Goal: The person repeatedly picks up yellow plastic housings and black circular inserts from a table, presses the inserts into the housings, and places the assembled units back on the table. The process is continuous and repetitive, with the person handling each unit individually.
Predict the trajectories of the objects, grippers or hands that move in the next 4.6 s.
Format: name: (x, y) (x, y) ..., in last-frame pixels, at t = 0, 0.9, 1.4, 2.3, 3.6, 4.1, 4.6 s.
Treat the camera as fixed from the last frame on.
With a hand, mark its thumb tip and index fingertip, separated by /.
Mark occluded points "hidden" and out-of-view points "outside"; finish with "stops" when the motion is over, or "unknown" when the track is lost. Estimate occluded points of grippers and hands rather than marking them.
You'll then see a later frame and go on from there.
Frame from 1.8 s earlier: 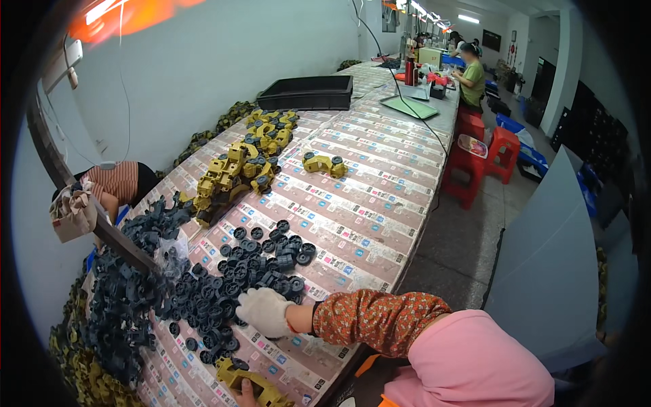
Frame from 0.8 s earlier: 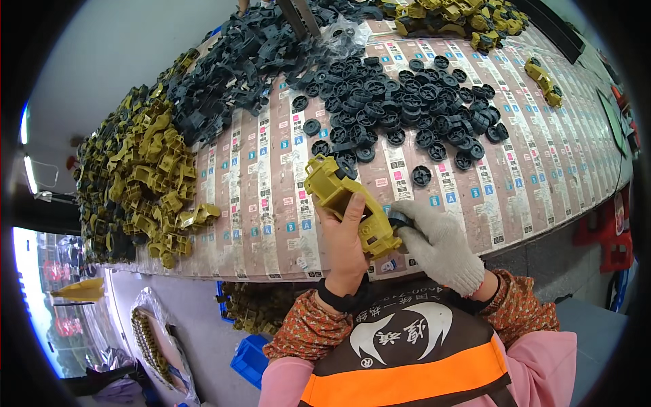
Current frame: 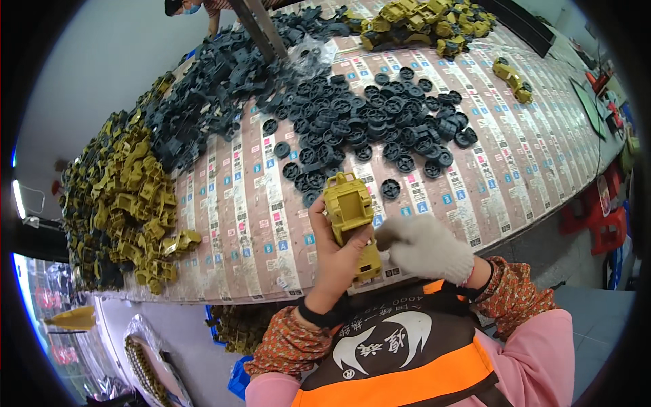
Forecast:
yellow plastic housing: (353, 224) (341, 227) (338, 239) (373, 254) (375, 253) (381, 256) (345, 247)
black wheel insert: hidden hidden hidden (390, 215) (389, 217) (402, 234) (343, 206)
left hand: (371, 230)/(337, 198) (327, 209)/(341, 201) (330, 218)/(341, 212) (363, 226)/(357, 200) (379, 234)/(355, 202) (394, 256)/(369, 215) (346, 226)/(317, 199)
right hand: (397, 240)/(383, 217) (413, 202)/(416, 189) (442, 172)/(441, 159) (403, 216)/(386, 200) (399, 221)/(392, 213) (405, 240)/(399, 227) (402, 187)/(397, 176)

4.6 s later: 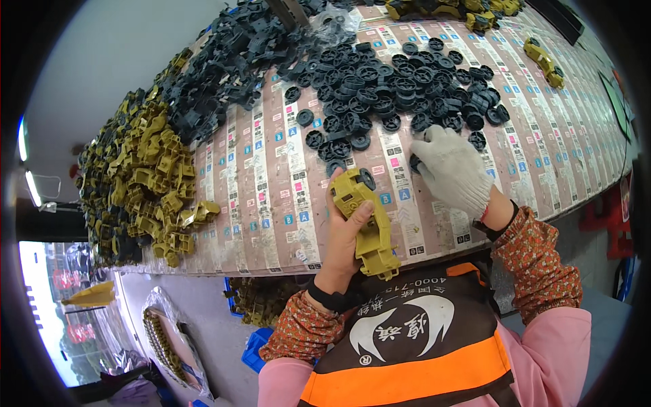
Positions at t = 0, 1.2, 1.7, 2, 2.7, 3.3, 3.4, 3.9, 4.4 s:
yellow plastic housing: (367, 222) (362, 206) (434, 58) (500, 36) hidden hidden hidden hidden hidden
yellow plastic housing: (200, 214) (200, 214) (200, 214) (200, 214) (200, 214) (243, 204) (238, 199) (247, 231) (259, 252)
black wheel insert: (366, 179) hidden (413, 24) hidden hidden hidden hidden hidden hidden
black wheel insert: (417, 163) (405, 231) hidden hidden hidden hidden hidden hidden hidden
left hand: (369, 200)/(340, 170) (386, 202)/(313, 175) (317, 166)/(291, 139) (214, 210)/(205, 203) (198, 174)/(181, 181) (270, 174)/(252, 154) (268, 176)/(235, 153) (243, 216)/(256, 188) (254, 231)/(280, 202)
right hand: (429, 161)/(425, 150) (410, 240)/(395, 212) (441, 85)/(446, 86) (496, 27)/(491, 32) (484, 85)/(476, 71) (429, 149)/(412, 132) (419, 159)/(403, 141) (334, 127)/(335, 123) (313, 147)/(307, 134)

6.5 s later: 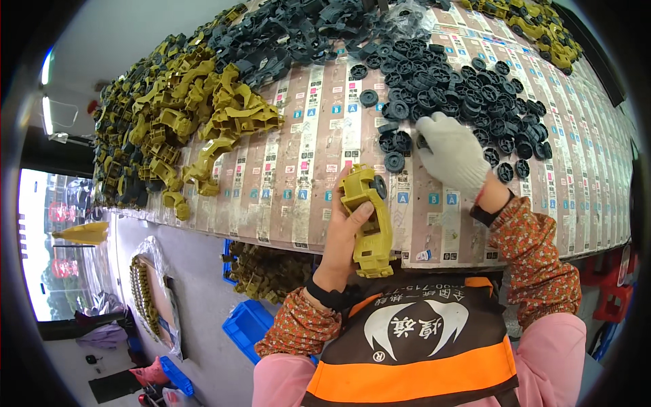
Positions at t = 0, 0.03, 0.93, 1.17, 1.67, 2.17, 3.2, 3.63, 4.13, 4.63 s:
yellow plastic housing: (369, 220) (368, 220) (365, 206) (370, 206) (394, 243) (365, 215) (391, 220) (387, 234) (350, 211) (359, 208)
black wheel insert: (424, 141) (426, 145) (405, 232) hidden hidden hidden hidden hidden hidden hidden
black wheel insert: hidden hidden hidden hidden hidden hidden (410, 189) (376, 178) (339, 167) (352, 163)
black wheel insert: (395, 162) (395, 162) (395, 162) (395, 162) (395, 162) (395, 162) (395, 162) (395, 162) (395, 203) (399, 222)
left hand: (371, 204)/(350, 169) (369, 203)/(349, 169) (374, 193)/(319, 156) (388, 205)/(327, 161) (388, 219)/(377, 172) (349, 194)/(348, 173) (403, 211)/(368, 167) (395, 221)/(364, 176) (346, 190)/(320, 167) (369, 192)/(311, 160)
right hand: (426, 144)/(426, 134) (427, 146)/(428, 136) (420, 247)/(410, 224) (419, 251)/(405, 227) (428, 218)/(416, 196) (413, 149)/(414, 139) (417, 196)/(409, 173) (415, 161)/(415, 151) (404, 213)/(392, 194) (410, 244)/(398, 212)

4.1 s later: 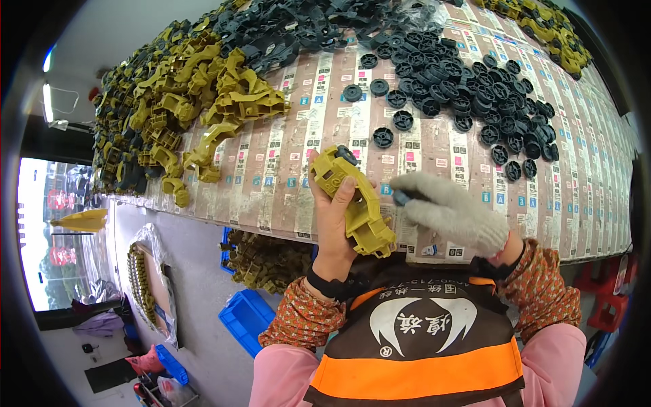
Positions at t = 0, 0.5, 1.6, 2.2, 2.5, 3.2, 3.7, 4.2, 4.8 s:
yellow plastic housing: (354, 201) (365, 198) (556, 58) hidden hidden hidden hidden hidden hidden
yellow plastic housing: (260, 105) (260, 105) (260, 105) (260, 105) (260, 105) (259, 101) (265, 133) (370, 178) (409, 213)
black wheel insert: (346, 156) (360, 152) hidden hidden hidden hidden hidden hidden hidden
black wheel insert: (403, 195) (406, 215) hidden hidden hidden hidden hidden hidden hidden
black wheel insert: hidden hidden hidden hidden hidden hidden (558, 178) (554, 168) (440, 200)
left hand: (353, 180)/(326, 155) (377, 182)/(317, 147) (373, 171)/(372, 146) (357, 178)/(357, 164) (341, 173)/(343, 161) (253, 106)/(255, 81) (273, 134)/(264, 121) (370, 167)/(368, 152) (416, 211)/(415, 185)
right hand: (411, 205)/(399, 186) (417, 238)/(405, 204) (561, 63)/(560, 60) (522, 116)/(522, 101) (487, 98)/(491, 83) (517, 131)/(510, 100) (556, 174)/(557, 164) (550, 171)/(553, 157) (450, 213)/(444, 180)

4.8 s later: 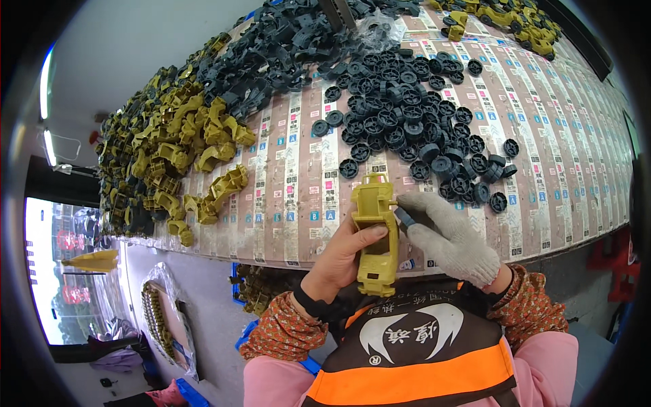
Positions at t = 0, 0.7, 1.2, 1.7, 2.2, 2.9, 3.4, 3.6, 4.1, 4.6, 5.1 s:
yellow plastic housing: (376, 234) (397, 243) (405, 240) (433, 245) (411, 223) (402, 202) (388, 206) (386, 208) (424, 224) (431, 220) (408, 235)
black wheel insert: (404, 218) (413, 205) (420, 206) (411, 194) (402, 182) (391, 162) (384, 168) (382, 170) hidden hidden hidden
black wheel insert: (511, 148) (511, 148) (511, 148) (511, 148) (509, 148) (469, 208) (433, 227) (426, 230) hidden hidden hidden
left hand: (383, 230)/(384, 206) (402, 235)/(383, 204) (410, 235)/(389, 204) (435, 245)/(426, 214) (393, 209)/(398, 192) (392, 188)/(395, 181) (396, 197)/(378, 182) (400, 201)/(371, 182) (436, 235)/(418, 190) (410, 233)/(401, 192) (408, 217)/(396, 194)
right hand: (416, 228)/(405, 198) (423, 215)/(410, 194) (427, 219)/(419, 197) (458, 241)/(452, 211) (510, 145)/(512, 141) (470, 215)/(467, 195) (435, 237)/(434, 214) (438, 245)/(431, 223) (465, 220)/(461, 192) (447, 268)/(457, 234) (502, 206)/(507, 192)

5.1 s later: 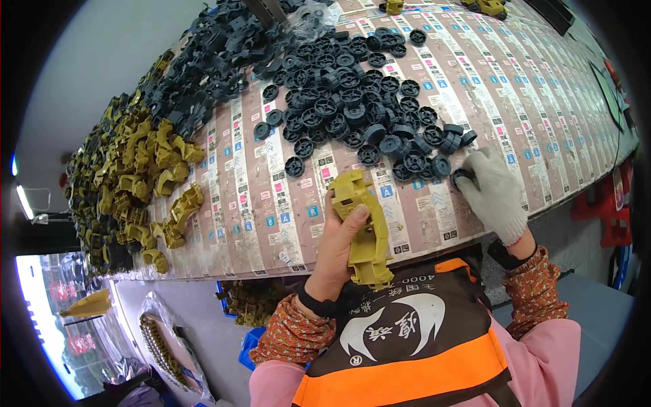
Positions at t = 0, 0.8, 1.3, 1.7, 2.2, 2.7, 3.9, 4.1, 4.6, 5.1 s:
yellow plastic housing: (363, 227) (379, 239) (392, 238) (401, 239) (366, 229) (347, 215) (454, 20) (476, 9) (450, 7) (450, 7)
yellow plastic housing: (185, 209) (185, 209) (185, 209) (185, 209) (185, 209) (185, 209) (185, 209) (185, 212) (177, 192) (253, 225)
black wheel insert: (462, 178) (402, 195) (417, 212) (400, 201) (378, 186) (339, 166) hidden hidden hidden hidden
black wheel insert: (468, 138) (468, 138) (468, 138) (468, 138) (468, 144) (393, 225) hidden hidden hidden hidden
left hand: (362, 207)/(349, 185) (394, 230)/(359, 182) (407, 239)/(380, 187) (415, 243)/(393, 187) (375, 209)/(350, 174) (343, 192)/(321, 168) (240, 197)/(231, 184) (194, 214)/(182, 208) (179, 194)/(171, 184) (229, 209)/(259, 190)
right hand: (467, 177)/(470, 161) (406, 203)/(405, 186) (422, 222)/(411, 197) (432, 222)/(421, 201) (478, 147)/(478, 135) (398, 233)/(394, 215) (451, 30)/(458, 40) (475, 11)/(474, 14) (437, 50)/(436, 52) (418, 47)/(418, 41)

